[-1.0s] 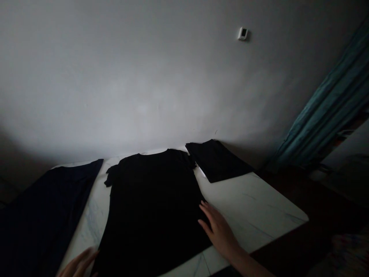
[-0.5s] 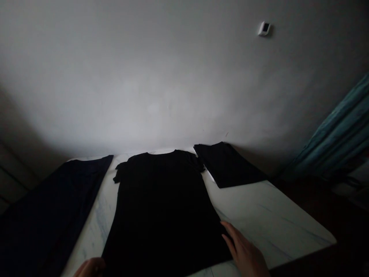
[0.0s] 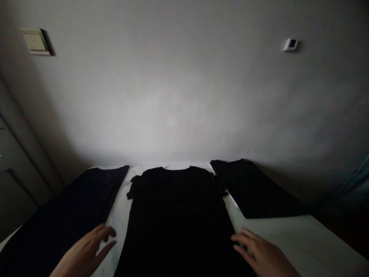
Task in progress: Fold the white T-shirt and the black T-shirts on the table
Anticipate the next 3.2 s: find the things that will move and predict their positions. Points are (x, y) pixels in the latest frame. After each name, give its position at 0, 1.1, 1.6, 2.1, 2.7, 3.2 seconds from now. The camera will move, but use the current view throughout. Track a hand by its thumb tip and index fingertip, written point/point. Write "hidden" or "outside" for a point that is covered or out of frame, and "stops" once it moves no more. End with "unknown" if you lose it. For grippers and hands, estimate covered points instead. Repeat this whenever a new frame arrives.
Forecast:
black T-shirt: (178, 220) (175, 207) (175, 205) (178, 200) (178, 199) (175, 201)
right hand: (235, 244)/(228, 241) (148, 176)/(150, 170) (147, 176)/(150, 169) (216, 175)/(214, 172) (225, 170)/(222, 168) (225, 174)/(224, 172)

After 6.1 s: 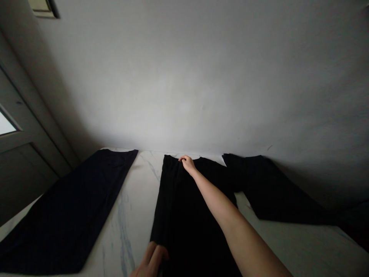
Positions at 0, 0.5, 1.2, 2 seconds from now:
black T-shirt: (193, 215) (192, 217) (196, 214) (190, 200)
right hand: (183, 161)/(178, 161) (184, 167)/(181, 162) (162, 227)/(158, 211) (180, 179)/(177, 174)

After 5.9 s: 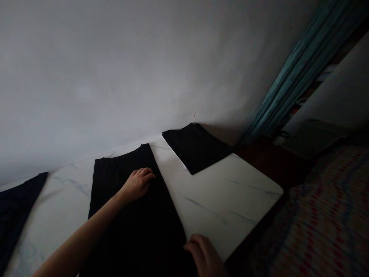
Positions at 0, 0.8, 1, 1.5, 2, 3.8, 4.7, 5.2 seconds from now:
black T-shirt: (135, 215) (132, 223) (131, 218) (136, 203) (135, 197) (128, 227) (130, 195) (130, 197)
left hand: (147, 183)/(156, 179) (144, 176)/(150, 178) (141, 179)/(148, 181) (132, 159)/(130, 158) (126, 158)/(126, 158) unknown

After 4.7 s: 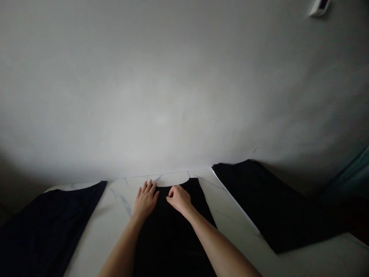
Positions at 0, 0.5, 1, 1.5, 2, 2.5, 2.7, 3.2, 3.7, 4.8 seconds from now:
black T-shirt: (174, 239) (174, 241) (175, 248) (177, 246) (178, 244) (177, 245) (178, 245) (177, 239) (177, 255) (177, 255)
left hand: (156, 192)/(156, 183) (158, 193)/(156, 183) (157, 190)/(159, 190) (165, 198)/(163, 192) (171, 204)/(170, 202) (169, 203)/(172, 193) (166, 202)/(174, 195) (164, 199)/(171, 200) (175, 205)/(179, 192) (165, 273)/(168, 243)
right hand: (168, 196)/(169, 196) (170, 197)/(171, 195) (176, 233)/(168, 228) (178, 240)/(172, 237) (177, 199)/(175, 196) (175, 199)/(173, 195) (184, 226)/(182, 215) (187, 219)/(184, 221) (183, 195)/(187, 182) outside/(207, 273)

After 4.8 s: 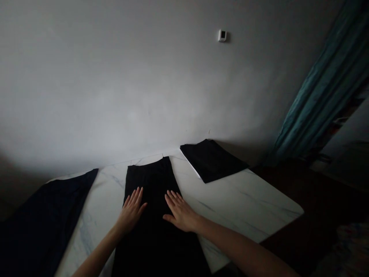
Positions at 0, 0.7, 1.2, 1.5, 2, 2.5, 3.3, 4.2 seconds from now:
black T-shirt: (156, 212) (156, 212) (154, 205) (151, 186) (152, 190) (151, 187) (149, 181) (148, 180)
right hand: (162, 220)/(164, 197) outside/(182, 264) (177, 189)/(176, 190) (162, 154)/(164, 156) (166, 156)/(167, 158) (166, 158)/(166, 156) (151, 168)/(156, 161) (175, 183)/(178, 184)

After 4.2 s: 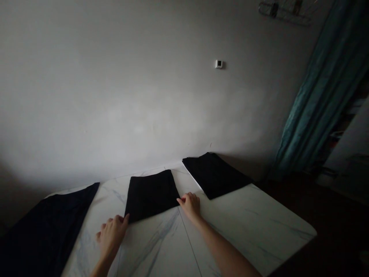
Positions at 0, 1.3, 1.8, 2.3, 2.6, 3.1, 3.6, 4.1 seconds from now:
black T-shirt: (152, 195) (156, 204) (155, 200) (154, 200) stops
left hand: (126, 215)/(122, 222) (151, 196)/(151, 187) (132, 184)/(128, 190) (131, 183)/(131, 186) (130, 184)/(129, 186) (136, 185)/(138, 180) (139, 186)/(138, 180) (156, 212)/(156, 199)
right hand: (179, 199)/(182, 200) (162, 184)/(166, 175) (173, 173)/(175, 176) unknown

